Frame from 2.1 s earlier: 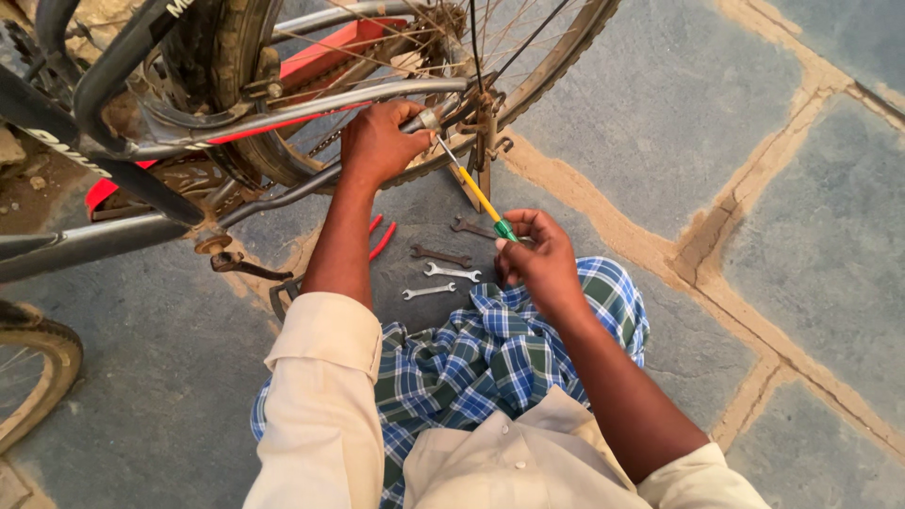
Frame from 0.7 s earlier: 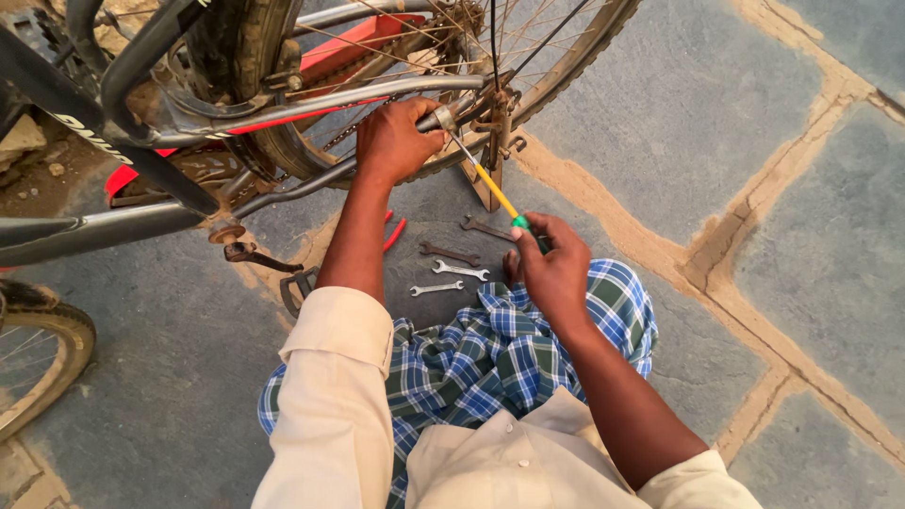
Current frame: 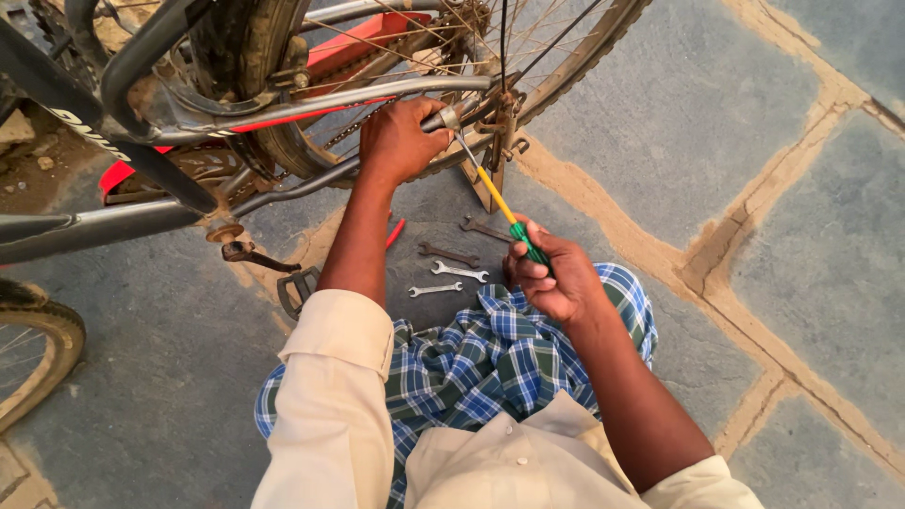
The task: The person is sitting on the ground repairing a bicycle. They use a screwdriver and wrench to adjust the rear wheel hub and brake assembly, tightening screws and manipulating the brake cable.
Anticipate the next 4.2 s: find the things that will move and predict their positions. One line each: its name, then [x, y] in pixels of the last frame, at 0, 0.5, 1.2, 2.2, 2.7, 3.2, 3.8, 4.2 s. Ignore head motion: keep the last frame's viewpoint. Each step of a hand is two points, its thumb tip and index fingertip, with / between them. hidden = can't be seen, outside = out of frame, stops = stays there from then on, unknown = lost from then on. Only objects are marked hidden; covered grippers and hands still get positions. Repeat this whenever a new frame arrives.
right hand: [534, 227]/[517, 218] [516, 240]/[525, 216] [537, 226]/[519, 214] [526, 233]/[522, 212] [524, 235]/[531, 206] [510, 249]/[504, 216] [527, 235]/[507, 214] [510, 249]/[514, 216]

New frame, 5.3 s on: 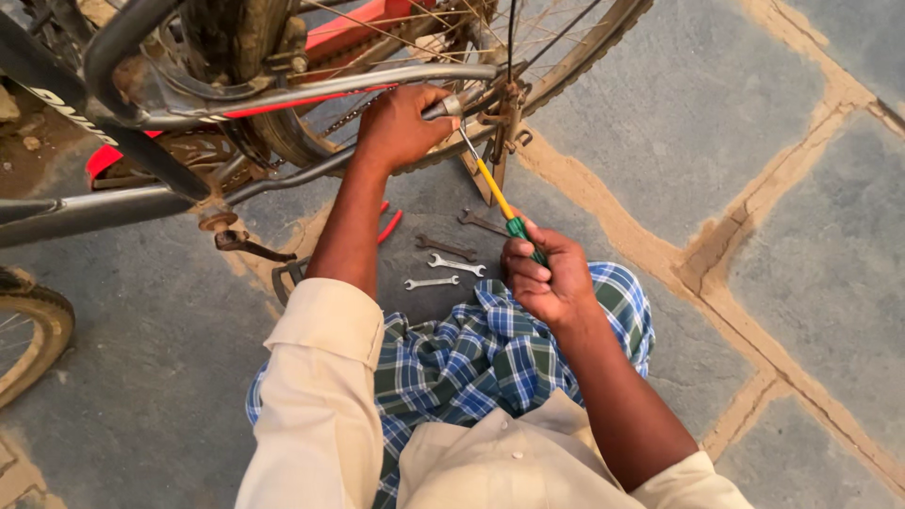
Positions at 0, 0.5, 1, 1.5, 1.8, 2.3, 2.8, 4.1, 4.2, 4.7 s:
yellow and green screwdriver: [501, 198] [500, 194] [491, 193] [484, 200] [491, 192] [489, 189] [482, 191] [494, 196] [494, 194] [484, 190]
left hand: [454, 125]/[447, 101] [446, 125]/[443, 96] [455, 118]/[443, 93] [448, 88]/[442, 104] [441, 89]/[437, 102] [445, 100]/[439, 104] stops
right hand: [532, 226]/[513, 209] [516, 230]/[517, 207] [499, 237]/[498, 205] [505, 240]/[495, 215] [528, 226]/[506, 206] [504, 238]/[501, 210] [493, 242]/[491, 207] [508, 237]/[515, 207] [511, 239]/[513, 205] [493, 239]/[494, 209]

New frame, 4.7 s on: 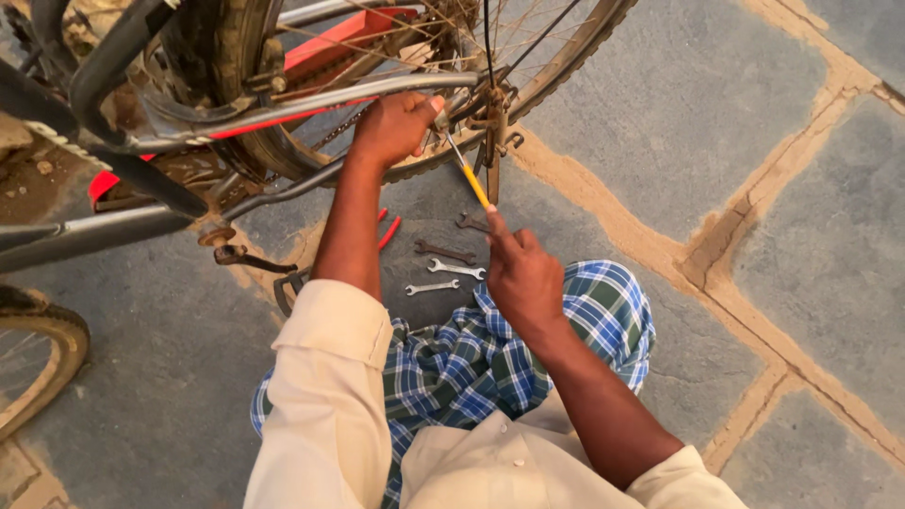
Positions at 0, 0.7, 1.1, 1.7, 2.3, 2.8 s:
left hand: [441, 100]/[436, 117] [447, 105]/[443, 108] [443, 105]/[440, 116] [438, 132]/[440, 95] [444, 142]/[440, 102] [463, 135]/[441, 105]
right hand: [491, 241]/[490, 212] [510, 233]/[500, 215] [518, 228]/[504, 212] [502, 239]/[501, 209] [495, 242]/[493, 204] [495, 244]/[493, 208]

